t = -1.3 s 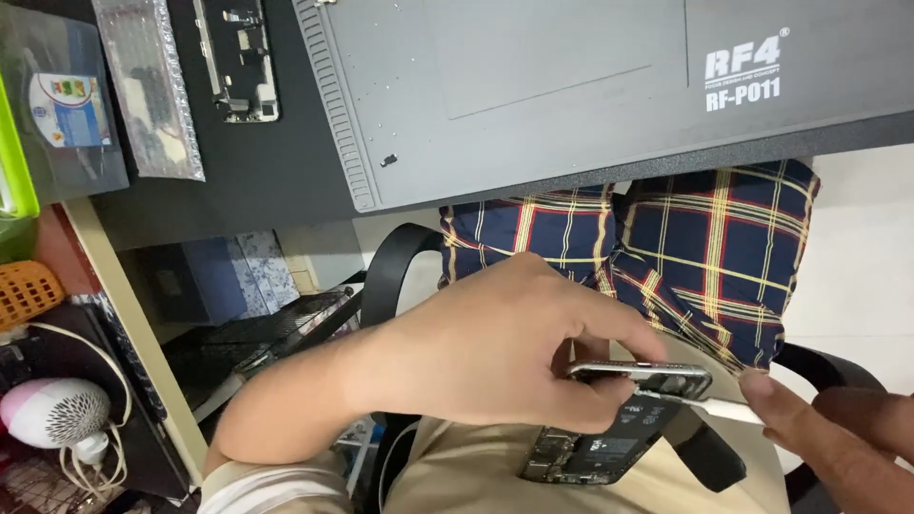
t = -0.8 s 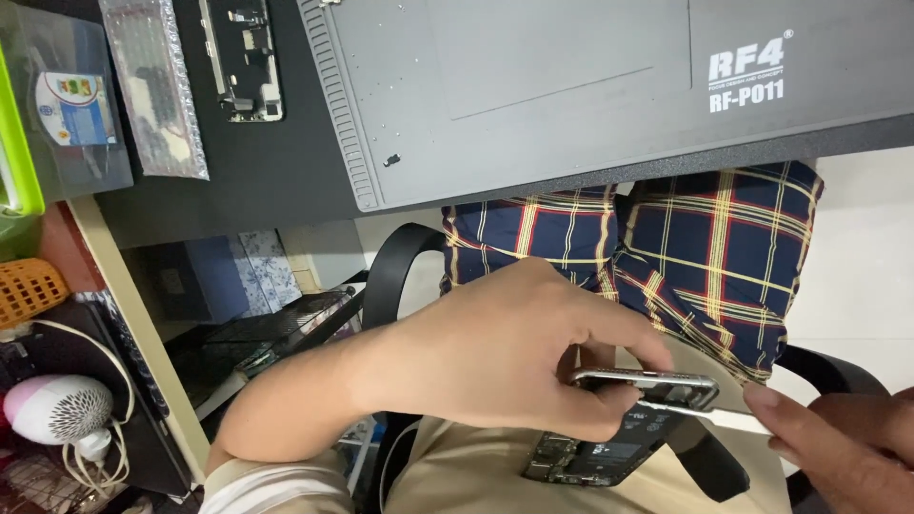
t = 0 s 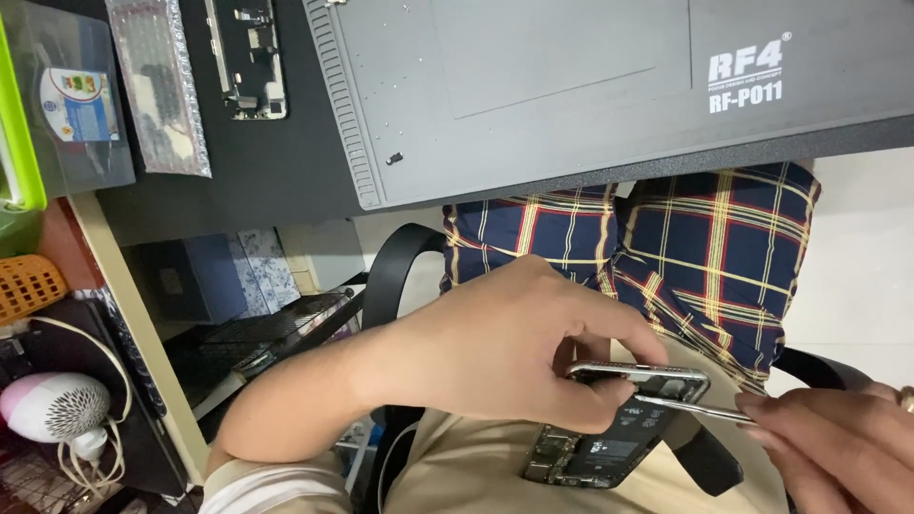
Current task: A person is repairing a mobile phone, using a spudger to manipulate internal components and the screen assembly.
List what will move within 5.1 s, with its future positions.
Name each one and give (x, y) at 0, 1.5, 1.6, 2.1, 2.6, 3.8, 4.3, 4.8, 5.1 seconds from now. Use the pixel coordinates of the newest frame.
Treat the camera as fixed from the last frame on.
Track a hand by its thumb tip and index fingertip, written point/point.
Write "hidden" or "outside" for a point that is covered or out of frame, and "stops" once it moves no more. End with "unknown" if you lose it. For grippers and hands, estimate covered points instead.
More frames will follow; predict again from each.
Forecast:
left hand: (617, 390)/(660, 390) (630, 378)/(664, 364) (634, 378)/(665, 371) (633, 375)/(664, 368) (632, 377)/(668, 372) (636, 378)/(668, 367) stops
right hand: (756, 429)/(743, 397) (766, 442)/(735, 388) (779, 436)/(745, 385) (777, 425)/(739, 386) (767, 420)/(736, 381) (771, 426)/(743, 383) (769, 430)/(742, 371) (754, 429)/(736, 390) (752, 419)/(745, 395)

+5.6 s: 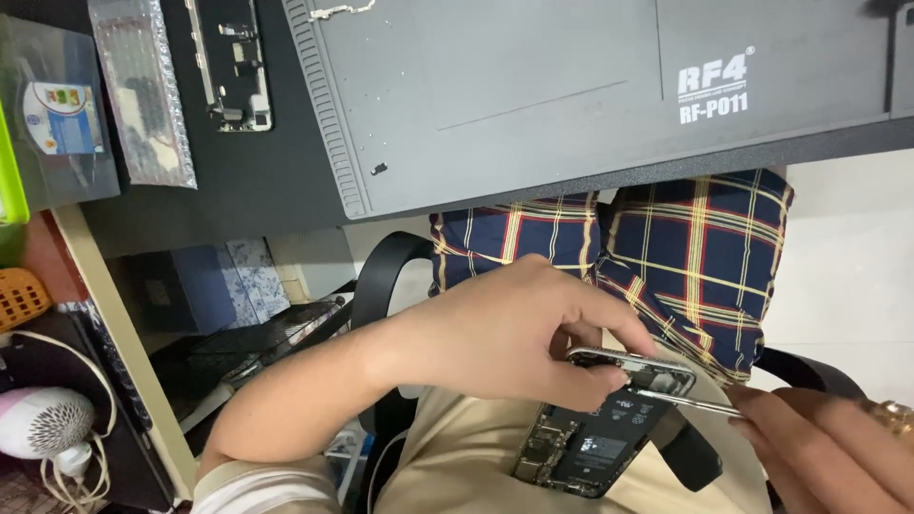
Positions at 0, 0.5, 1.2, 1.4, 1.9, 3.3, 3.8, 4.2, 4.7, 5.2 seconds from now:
opened silver phone with exposed battery: (600, 427) (599, 427) (600, 428) (600, 428) (602, 428) (604, 428) (676, 496) (653, 465) (619, 380) (633, 475)
slim metal spudger: (717, 410) (718, 416) (719, 414) (720, 414) (723, 413) (802, 431) (790, 418) (780, 406) (764, 389) (814, 493)
flat black-handled pry blade: (685, 451) (684, 452) (685, 453) (686, 454) (688, 456) (690, 455) (710, 510) (707, 505) (715, 394) (738, 486)
left hand: (618, 377)/(654, 371) (619, 377)/(653, 377) (618, 381)/(650, 376) (619, 383)/(649, 375) (622, 381)/(652, 378) (623, 380)/(656, 372) (636, 470)/(668, 460) (632, 477)/(678, 442) (590, 342)/(637, 334) (570, 502)/(643, 454)
right hand: (742, 445)/(726, 388) (737, 427)/(714, 389) (741, 427)/(722, 387) (741, 428)/(723, 387) (748, 434)/(724, 382) (832, 440)/(789, 400) unknown

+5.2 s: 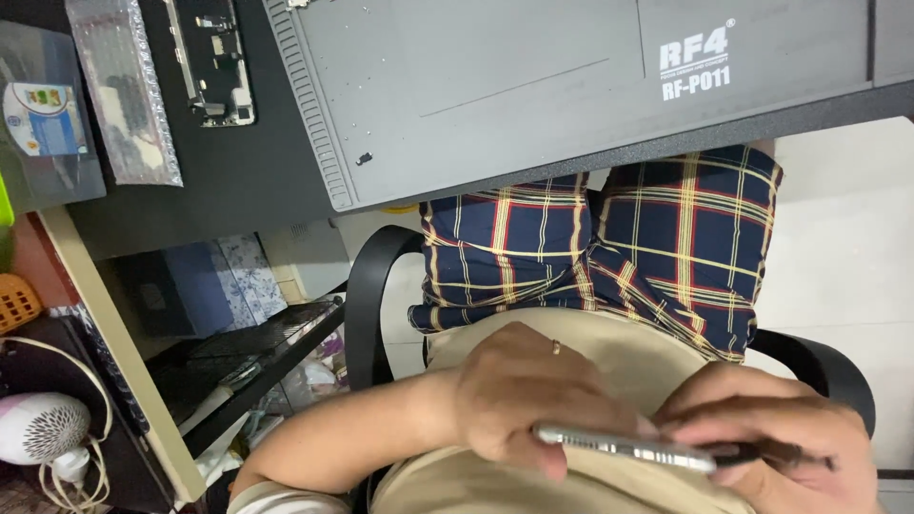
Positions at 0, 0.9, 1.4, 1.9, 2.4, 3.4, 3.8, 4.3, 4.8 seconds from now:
opened silver phone with exposed battery: (626, 448) (618, 478) (618, 477) (618, 478) (628, 470) (624, 308) (622, 308) (618, 309) (624, 329)
slim metal spudger: (807, 458) (779, 490) (780, 489) (780, 489) (812, 452) (729, 318) (731, 319) (743, 315) (762, 315)
flat black-handled pry blade: (731, 455) (715, 493) (716, 493) (715, 493) (718, 452) (715, 306) (713, 307) (708, 306) (720, 342)
left hand: (561, 475)/(635, 426) (567, 494)/(638, 483) (593, 485)/(640, 481) (603, 481)/(640, 481) (576, 466)/(637, 446) (599, 241)/(566, 287) (599, 241)/(566, 286) (590, 242)/(561, 287) (579, 254)/(551, 298)
right hand: (708, 456)/(663, 433) (697, 496)/(662, 484) (696, 493)/(661, 479) (704, 493)/(664, 480) (711, 451)/(668, 428) (707, 308)/(727, 330) (694, 302)/(725, 349) (700, 315)/(720, 350) (735, 351)/(694, 315)

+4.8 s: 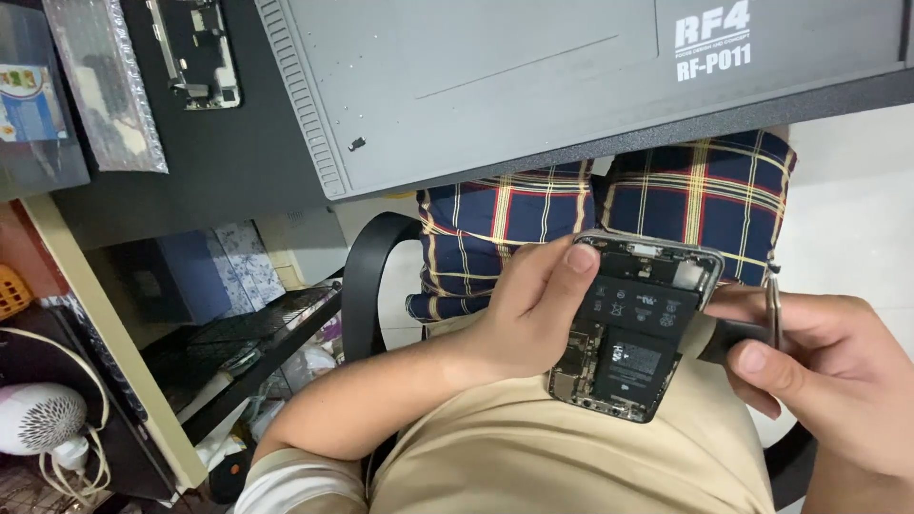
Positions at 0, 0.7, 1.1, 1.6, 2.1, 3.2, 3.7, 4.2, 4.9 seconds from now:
opened silver phone with exposed battery: (630, 328) (647, 412) (643, 479) (640, 470) (636, 468) (637, 306) (617, 335) (603, 389) (661, 434)
slim metal spudger: (774, 314) (776, 399) (800, 437) (797, 447) (794, 454) (755, 346) (731, 451) (812, 430) (848, 442)
flat black-handled pry blade: (728, 341) (749, 413) (740, 458) (737, 467) (735, 469) (729, 313) (726, 376) (739, 409) (773, 434)
left hand: (585, 253)/(554, 297) (580, 432)/(662, 405) (603, 494)/(677, 463) (652, 465)/(674, 470) (648, 471)/(669, 477) (599, 294)/(628, 268) (562, 373)/(648, 319) (532, 445)/(644, 372) (696, 425)/(694, 429)
right hand: (744, 351)/(702, 312) (731, 416)/(669, 403) (741, 463)/(674, 444) (725, 474)/(674, 449) (711, 481)/(670, 454) (718, 295)/(728, 311) (703, 394)/(691, 333) (696, 427)/(683, 346) (759, 444)/(696, 408)

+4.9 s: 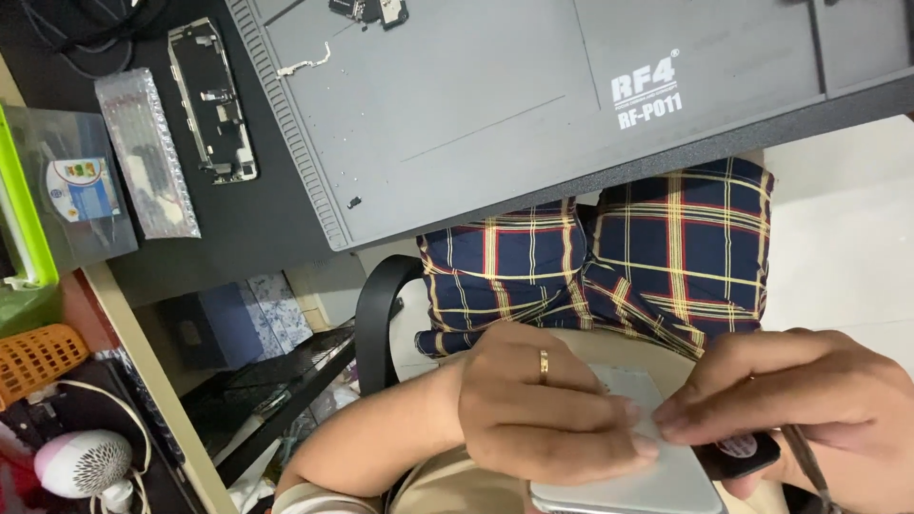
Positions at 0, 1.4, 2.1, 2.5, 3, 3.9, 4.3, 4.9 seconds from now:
opened silver phone with exposed battery: (623, 454) (617, 455) (617, 454) (616, 453) (615, 452) (614, 450) (594, 320) (586, 336)
slim metal spudger: (803, 457) (792, 454) (790, 453) (788, 451) (787, 450) (777, 440) (783, 304) (714, 286)
flat black-handled pry blade: (734, 451) (724, 455) (723, 454) (721, 453) (720, 452) (713, 446) (717, 303) (688, 308)
left hand: (646, 443)/(638, 446) (626, 444)/(635, 450) (627, 445)/(638, 450) (629, 443)/(635, 448) (623, 443)/(634, 450) (620, 438)/(629, 439) (534, 271)/(524, 318) (540, 248)/(525, 301)
right hand: (717, 461)/(666, 429) (699, 468)/(661, 434) (696, 469)/(660, 434) (698, 466)/(659, 433) (700, 466)/(659, 434) (692, 454)/(657, 430) (690, 300)/(698, 309) (660, 301)/(696, 329)

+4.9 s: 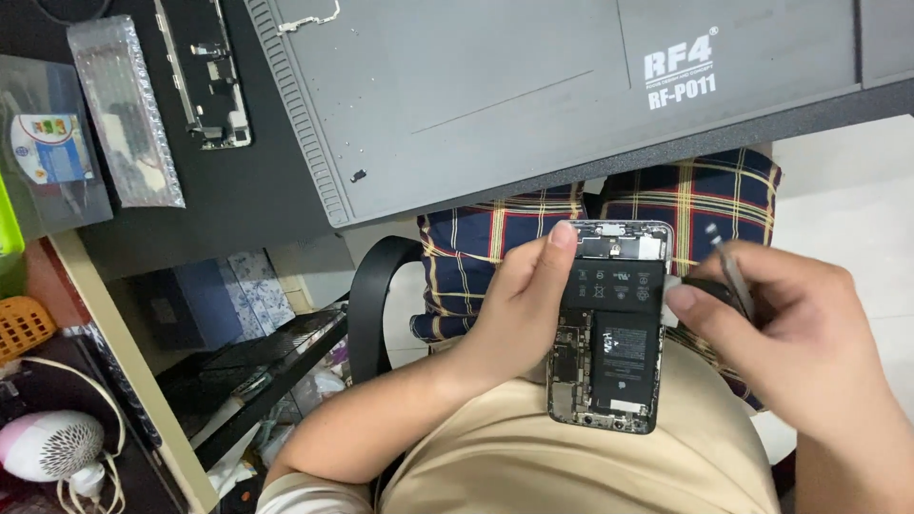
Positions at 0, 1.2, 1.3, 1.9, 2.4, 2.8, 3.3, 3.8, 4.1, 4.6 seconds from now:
opened silver phone with exposed battery: (608, 326) (618, 371) (617, 372) (570, 127) (594, 155) (608, 158) (589, 160) (566, 185) (607, 181) (430, 171)
slim metal spudger: (734, 278) (745, 321) (745, 322) (788, 145) (796, 192) (782, 196) (754, 192) (740, 211) (784, 212) hidden
flat black-handled pry blade: (706, 300) (704, 362) (703, 362) (725, 126) (740, 176) (743, 191) (707, 190) (689, 212) (741, 211) hidden
left hand: (564, 232)/(543, 288) (579, 293)/(554, 337) (578, 293)/(554, 336) (632, 146)/(589, 115) (605, 174)/(593, 143) (631, 145)/(601, 126) (603, 182)/(610, 179) (621, 217)/(442, 186) (638, 243)/(493, 101) (429, 295)/(455, 118)
right hand: (677, 292)/(712, 321) (696, 370)/(697, 378) (694, 368)/(697, 379) (677, 126)/(667, 93) (682, 168)/(654, 129) (662, 213)/(654, 134) (653, 214)/(641, 153) (633, 223)/(626, 167) (662, 240)/(648, 160) (745, 171)/(703, 134)

